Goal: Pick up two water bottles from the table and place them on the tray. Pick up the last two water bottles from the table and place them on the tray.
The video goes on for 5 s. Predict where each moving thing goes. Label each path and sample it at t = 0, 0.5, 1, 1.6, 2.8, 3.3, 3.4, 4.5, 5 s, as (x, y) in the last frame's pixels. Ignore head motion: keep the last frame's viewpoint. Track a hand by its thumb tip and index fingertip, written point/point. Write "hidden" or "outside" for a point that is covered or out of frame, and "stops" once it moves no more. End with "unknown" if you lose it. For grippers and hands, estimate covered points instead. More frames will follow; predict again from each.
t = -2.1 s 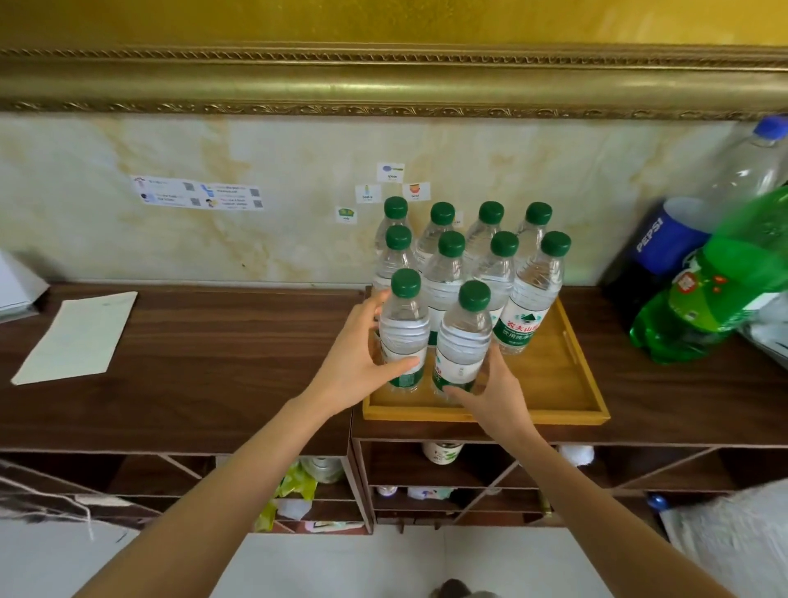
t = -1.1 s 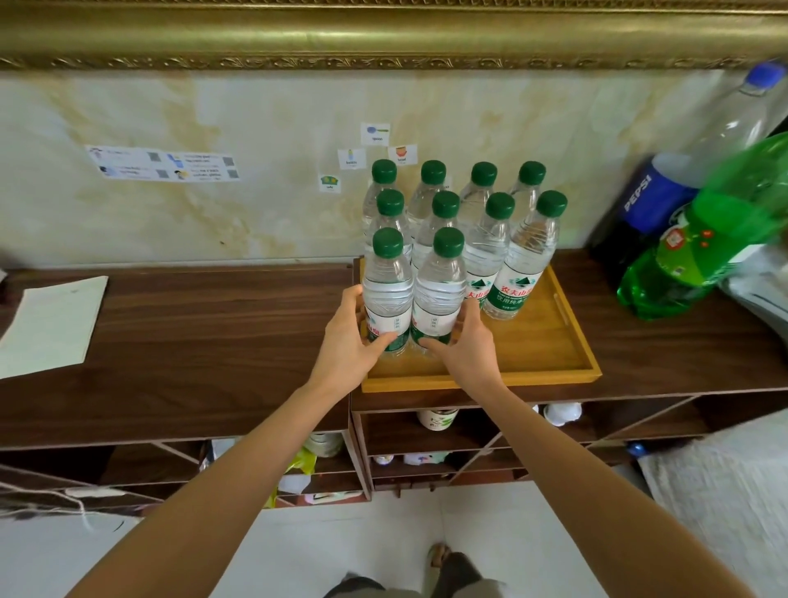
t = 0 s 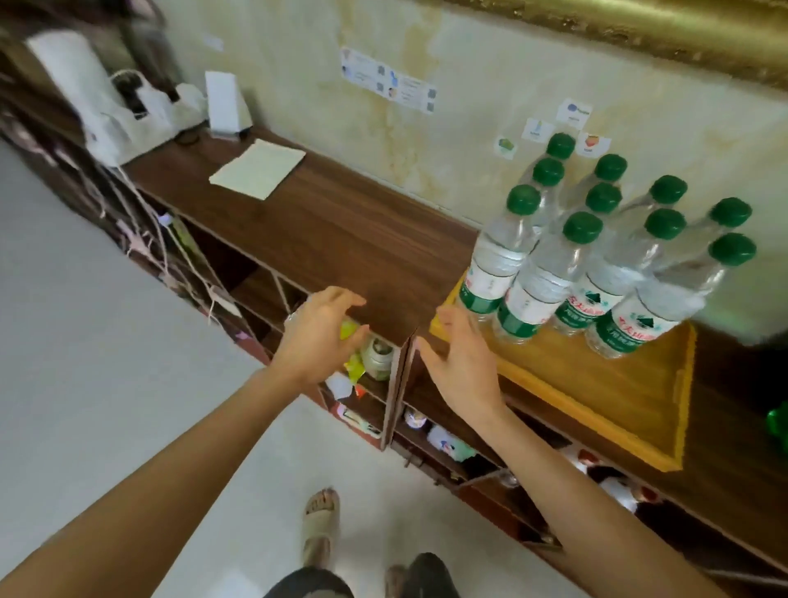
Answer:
left hand: (367, 324)/(365, 299) outside unknown
right hand: (418, 335)/(436, 309) outside outside unknown

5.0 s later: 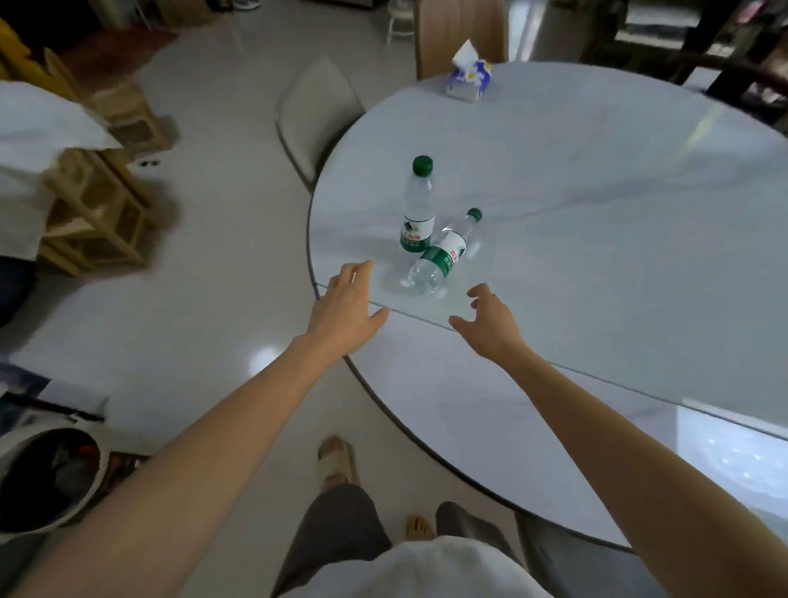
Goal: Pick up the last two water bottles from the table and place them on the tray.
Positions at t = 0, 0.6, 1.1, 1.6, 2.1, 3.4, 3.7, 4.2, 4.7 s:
green-capped water bottle: (419, 207) (419, 207) (423, 202) (414, 220) (442, 330) hidden hidden outside outside
green-capped water bottle: (443, 253) (449, 249) (463, 274) (467, 268) (482, 419) hidden hidden outside outside
left hand: (387, 304)/(367, 256) (424, 227)/(420, 194) (432, 223)/(430, 197) (429, 216)/(434, 214) (459, 330)/(474, 328) unknown
right hand: (451, 318)/(470, 294) (423, 250)/(454, 259) (450, 285)/(479, 279) (441, 259)/(463, 262) (469, 390)/(495, 402) unknown

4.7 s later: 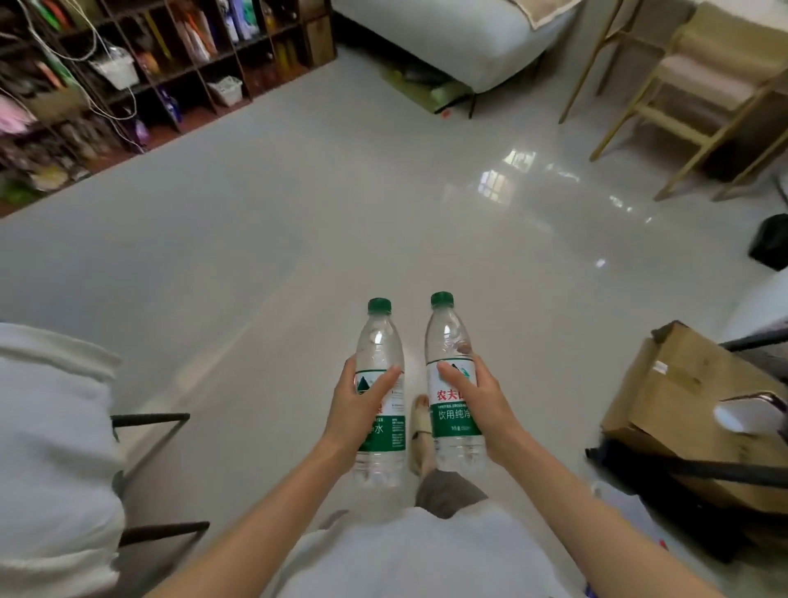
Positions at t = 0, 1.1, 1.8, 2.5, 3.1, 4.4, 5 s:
green-capped water bottle: (379, 391) (263, 34) outside outside outside outside outside
green-capped water bottle: (452, 383) (301, 27) outside outside outside outside outside
left hand: (397, 368)/(380, 353) (264, 9)/(255, 18) outside outside outside outside outside
right hand: (437, 367)/(444, 356) (290, 16)/(297, 25) outside outside outside outside outside

